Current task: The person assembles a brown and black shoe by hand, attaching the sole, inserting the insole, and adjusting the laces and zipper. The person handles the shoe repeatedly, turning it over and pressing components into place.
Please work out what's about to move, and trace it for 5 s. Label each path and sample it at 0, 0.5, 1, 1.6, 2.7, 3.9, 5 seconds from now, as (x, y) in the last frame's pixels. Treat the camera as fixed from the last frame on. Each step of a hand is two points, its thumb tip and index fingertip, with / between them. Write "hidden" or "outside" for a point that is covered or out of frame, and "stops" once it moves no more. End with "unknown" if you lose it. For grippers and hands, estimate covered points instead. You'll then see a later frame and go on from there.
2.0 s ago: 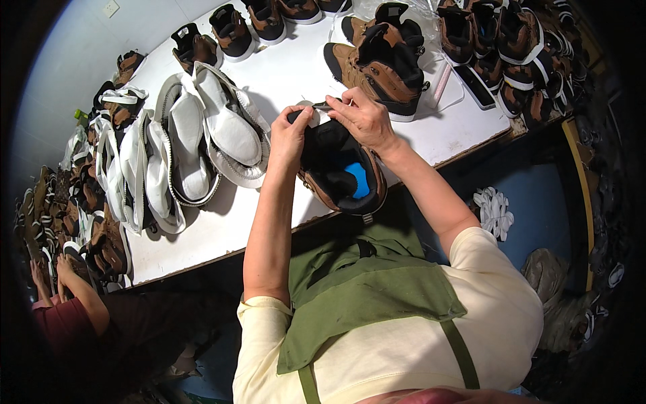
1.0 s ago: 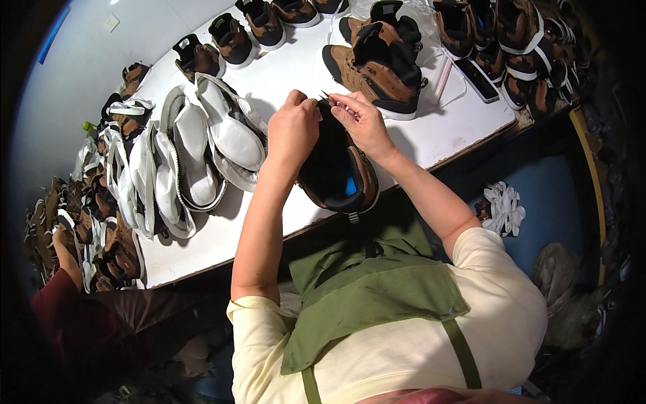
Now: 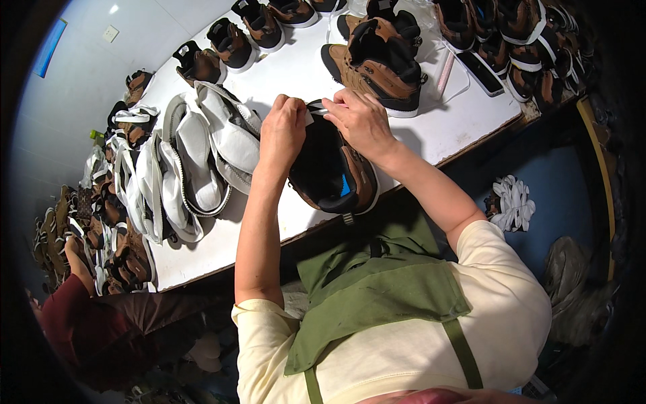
brown and black shoe with blue insole: (333, 164) (334, 164) (335, 163) (332, 164) (327, 163) (326, 152) (320, 114)
small thread snips: (319, 109) (321, 110) (322, 109) (316, 109) (341, 90) (339, 96) hidden
left hand: (301, 109)/(301, 107) (306, 112)/(304, 108) (306, 111)/(305, 107) (302, 109)/(302, 106) (294, 109)/(292, 107) (234, 145)/(239, 143) (315, 127)/(295, 114)
right hand: (329, 117)/(324, 102) (330, 120)/(325, 105) (332, 119)/(328, 104) (324, 116)/(318, 102) (341, 99)/(341, 87) (330, 103)/(339, 119) (404, 59)/(407, 57)

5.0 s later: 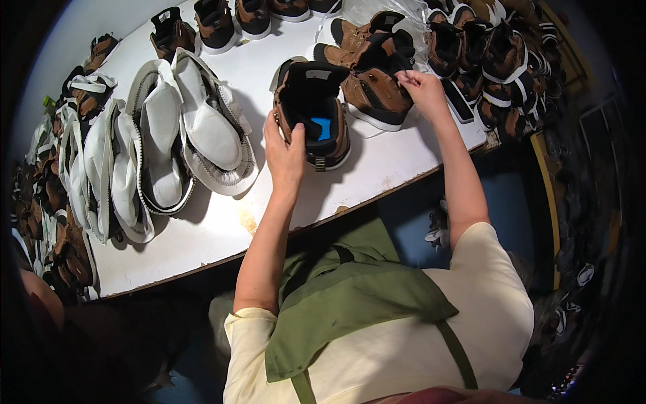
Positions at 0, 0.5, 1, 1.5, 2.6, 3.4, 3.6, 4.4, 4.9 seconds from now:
brown and black shoe with blue insole: (312, 113) (314, 115) (310, 118) (303, 96) (308, 99) stops
small thread snips: hidden hidden hidden hidden hidden hidden hidden (382, 159) (371, 167)
brown and black shoe upper with white fabric bottom: (214, 121) (214, 121) (214, 121) (214, 121) (213, 121) (317, 114) (325, 143) (255, 183) (231, 199)
brown and black shoe upper with white fabric bottom: (159, 136) (159, 136) (159, 136) (159, 136) (159, 136) (178, 152) (173, 159) stops
left hand: (299, 126)/(277, 109) (287, 140)/(284, 123) (346, 189)/(344, 177) (344, 140)/(309, 102) (195, 129)/(181, 113) (224, 139)/(209, 117) (266, 157)/(250, 128) (204, 183)/(214, 146) (190, 199)/(201, 156)
right hand: (398, 76)/(399, 75) (399, 94)/(388, 96) (412, 89)/(411, 79) (412, 39)/(412, 34) (220, 92)/(239, 75) (348, 111)/(348, 106) (352, 128)/(347, 123) (339, 158)/(334, 149) (287, 216)/(290, 219)

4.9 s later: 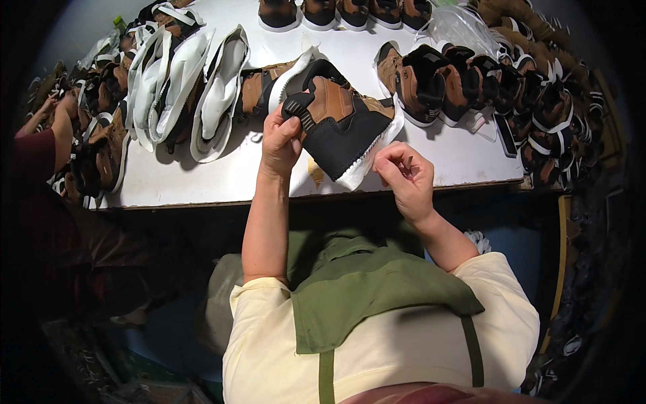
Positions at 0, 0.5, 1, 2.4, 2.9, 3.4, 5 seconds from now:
small thread snips: (451, 143) (443, 145) hidden (427, 65) (426, 65) (419, 62) (412, 26)
brown and black shoe upper with white fabric bottom: (341, 126) (374, 102) (395, 105) (378, 81) (378, 82) (374, 83) (356, 62)
left hand: (292, 120)/(308, 93) (349, 51)/(357, 69) (421, 56)/(410, 68) (362, 101)/(351, 69) (361, 93)/(353, 73) (344, 96)/(343, 74) (306, 112)/(304, 102)
right hand: (377, 160)/(377, 165) (417, 133)/(411, 143) (429, 59)/(416, 44) (395, 71)/(406, 70) (390, 72)/(402, 74) (384, 73)/(398, 71) (377, 27)/(378, 37)

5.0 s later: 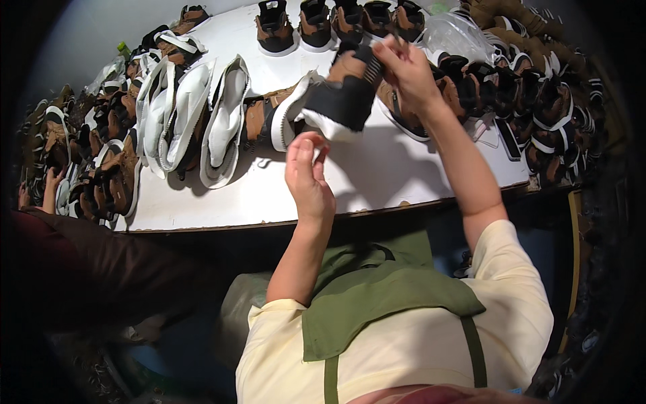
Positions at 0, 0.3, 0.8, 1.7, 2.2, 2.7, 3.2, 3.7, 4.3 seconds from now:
small thread snips: (398, 45) (425, 94) (450, 154) (459, 174) (457, 177) (464, 178) (472, 187) (468, 192) hidden
brown and black shoe upper with white fabric bottom: (345, 89) (376, 122) (383, 145) (384, 138) (381, 137) (386, 140) (391, 142) (393, 140) (384, 135)
left hand: (304, 140)/(302, 130) (368, 156)/(360, 145) (380, 179)/(376, 172) (391, 188)/(388, 177) (385, 194)/(384, 178) (394, 198)/(394, 183) (371, 157)/(362, 153) (375, 159)/(367, 151) (352, 148)/(333, 137)
right hand: (363, 51)/(366, 60) (422, 112)/(419, 122) (421, 163)/(422, 154) (427, 189)/(434, 180) (426, 195)/(434, 184) (433, 194)/(438, 186) (439, 203)/(447, 192) (439, 206)/(448, 196) (419, 205)/(428, 193)

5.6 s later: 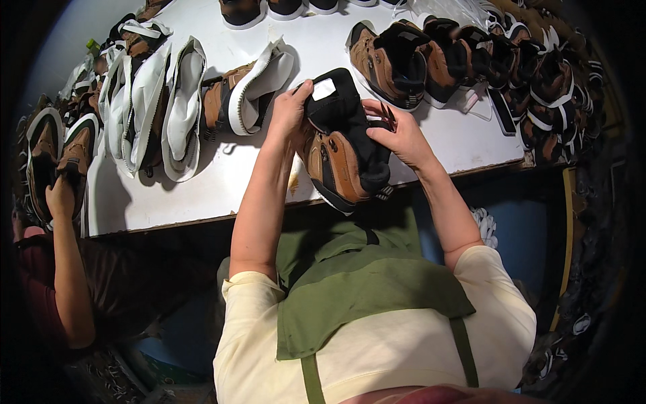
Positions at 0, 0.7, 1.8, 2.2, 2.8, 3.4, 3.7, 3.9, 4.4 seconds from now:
small thread snips: (388, 116) (370, 90) (365, 41) (379, 137) (405, 111) (385, 103) (370, 100) stops
brown and black shoe upper with white fabric bottom: (341, 143) (341, 150) (320, 141) (314, 144) (343, 130) (339, 132) (332, 137) stops
left hand: (309, 80)/(319, 89) (311, 81)/(320, 89) (236, 88)/(265, 75) (233, 115)/(257, 124) (314, 159)/(307, 133) (305, 156)/(295, 135) (309, 157)/(306, 146) (305, 153)/(305, 147) (299, 160)/(294, 157)
right hand: (369, 131)/(361, 104) (349, 95)/(352, 107) (341, 67)/(342, 80) (350, 135)/(342, 133) (375, 113)/(365, 102) (360, 111)/(350, 106) (347, 111)/(340, 111) (346, 113)/(338, 106) (342, 112)/(338, 115)

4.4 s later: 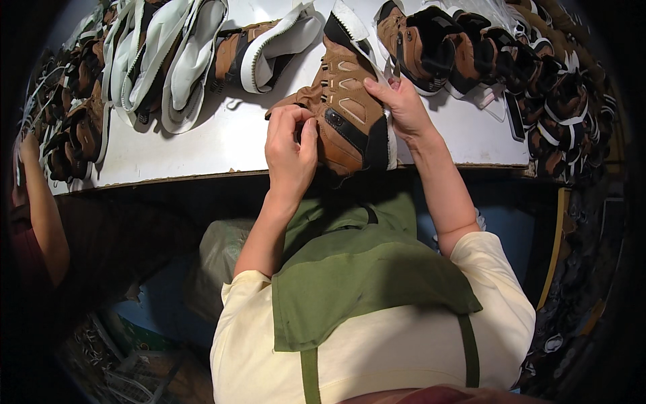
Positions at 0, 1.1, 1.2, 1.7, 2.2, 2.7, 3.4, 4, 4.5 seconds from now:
small thread snips: (393, 71) (388, 73) (388, 72) (383, 70) (386, 70) (385, 70) (385, 70) (387, 66) (344, 116)
brown and black shoe upper with white fabric bottom: (347, 103) (346, 105) (345, 105) (343, 101) (344, 99) (344, 101) (345, 104) (338, 105) (346, 131)
left hand: (313, 121)/(308, 118) (310, 125)/(307, 120) (312, 125)/(311, 117) (314, 133)/(313, 132) (302, 129)/(302, 123) (326, 137)/(327, 127) (313, 142)/(301, 130) (330, 140)/(325, 120) (330, 152)/(331, 126)
right hand: (367, 80)/(361, 82) (362, 82)/(357, 87) (361, 83)/(354, 86) (356, 83)/(349, 82) (358, 80)/(351, 82) (360, 82)/(350, 82) (359, 81)/(352, 81) (370, 75)/(372, 68) (357, 131)/(350, 109)

